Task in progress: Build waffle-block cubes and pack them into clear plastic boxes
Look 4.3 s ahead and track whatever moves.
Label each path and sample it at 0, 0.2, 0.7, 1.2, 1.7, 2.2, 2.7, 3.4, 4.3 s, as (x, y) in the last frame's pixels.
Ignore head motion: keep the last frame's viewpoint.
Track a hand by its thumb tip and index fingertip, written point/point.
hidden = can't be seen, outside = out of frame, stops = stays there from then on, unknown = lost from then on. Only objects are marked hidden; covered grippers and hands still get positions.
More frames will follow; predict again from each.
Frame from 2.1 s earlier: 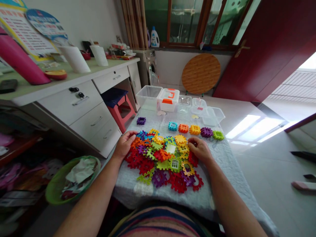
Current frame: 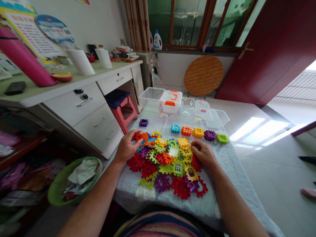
orange waffle tile: (139, 137) (149, 138) (157, 141) (159, 140) (166, 147) stops
left hand: (143, 139)/(142, 131) (151, 138)/(152, 135) (161, 149)/(158, 134) (159, 147)/(163, 138) (154, 148)/(158, 140) (154, 141)/(158, 137) (154, 150)/(159, 139) (156, 149)/(159, 139) (156, 145)/(160, 133)

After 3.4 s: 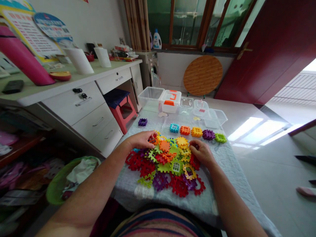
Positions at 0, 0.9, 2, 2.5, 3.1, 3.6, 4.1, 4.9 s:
orange waffle tile: (164, 145) (164, 145) (167, 147) (172, 139) (188, 129) (188, 128) stops
left hand: (154, 148)/(158, 138) (155, 144)/(159, 132) (164, 152)/(175, 142) (170, 143)/(179, 133) (185, 134)/(191, 125) (185, 135)/(189, 126) (176, 131)/(176, 121) (140, 164)/(138, 144)

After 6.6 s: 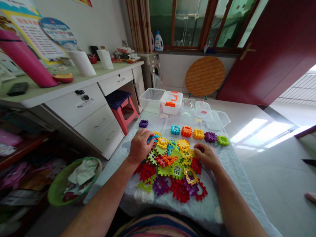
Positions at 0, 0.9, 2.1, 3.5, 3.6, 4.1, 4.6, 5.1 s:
light blue waffle tile: (151, 138) (155, 147) (158, 148) (177, 128) stops
yellow tile with white window: (162, 143) (162, 143) (162, 143) (162, 143) (162, 143) (163, 143) (165, 138) (179, 159)
left hand: (153, 138)/(154, 137) (146, 149)/(161, 142) (155, 156)/(160, 146) (175, 134)/(178, 123) (175, 132)/(179, 119) (163, 149)/(165, 142) (159, 138)/(164, 138) (171, 163)/(179, 150)

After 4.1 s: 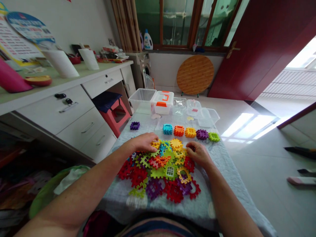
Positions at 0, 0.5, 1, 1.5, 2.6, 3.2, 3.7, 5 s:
yellow tile with white window: (156, 144) (157, 139) (171, 159) (172, 160) (177, 156) stops
solid yellow gear tile: (176, 144) (176, 144) (176, 144) (176, 144) (176, 144) (184, 144) (190, 146) (195, 146)
left hand: (155, 151)/(158, 143) (151, 139)/(156, 139) (163, 165)/(171, 150) (133, 139)/(131, 136) (136, 139)/(136, 138) stops
right hand: (189, 150)/(186, 150) (189, 150)/(187, 149) (186, 149)/(184, 148) (174, 169)/(168, 152) (180, 150)/(176, 144) (185, 150)/(181, 140) (190, 151)/(186, 141) (196, 143)/(201, 151)

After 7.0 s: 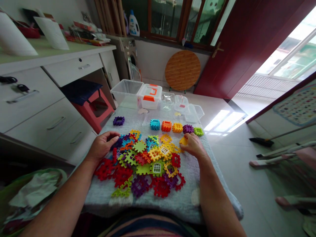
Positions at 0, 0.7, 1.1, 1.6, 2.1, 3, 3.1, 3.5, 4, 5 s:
solid yellow gear tile: (183, 141) (177, 126) stops
yellow open-frame tile: (165, 139) (165, 139) (165, 139) (165, 139) (165, 139) (165, 139) (165, 139) (171, 139) (174, 139) (180, 140)
left hand: (120, 137)/(119, 136) (120, 138)/(119, 136) (120, 138)/(120, 136) (114, 134)/(113, 129) (140, 202)/(142, 167) (116, 142)/(118, 135) (117, 135)/(119, 133) (120, 136)/(123, 135) (121, 139)/(122, 135) (121, 139)/(121, 135)
right hand: (182, 144)/(184, 138) (177, 131)/(175, 123) (176, 131)/(174, 119) (167, 167)/(168, 147) (156, 196)/(156, 164) (162, 147)/(165, 137) (161, 143)/(165, 137) (173, 138)/(173, 145) (175, 141)/(176, 138) (181, 145)/(179, 137)

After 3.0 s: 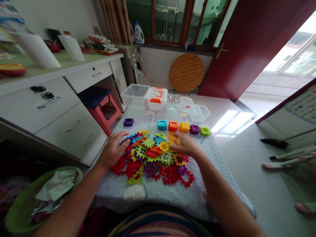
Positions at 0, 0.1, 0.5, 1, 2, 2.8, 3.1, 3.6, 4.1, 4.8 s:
yellow open-frame tile: (173, 138) (173, 138) (178, 138) (181, 138) (187, 140) (188, 138) (188, 139) (192, 134) (185, 125) (185, 125)
left hand: (128, 141)/(130, 134) (129, 134)/(129, 132) (131, 135)/(133, 134) (132, 138)/(132, 135) stops
right hand: (170, 145)/(172, 136) (169, 142)/(172, 136) (180, 137)/(180, 144) (182, 141)/(183, 137) (188, 144)/(185, 136) (190, 140)/(189, 132) (187, 143)/(187, 135) (192, 139)/(190, 129) (187, 130)/(184, 118) (187, 129)/(186, 116)

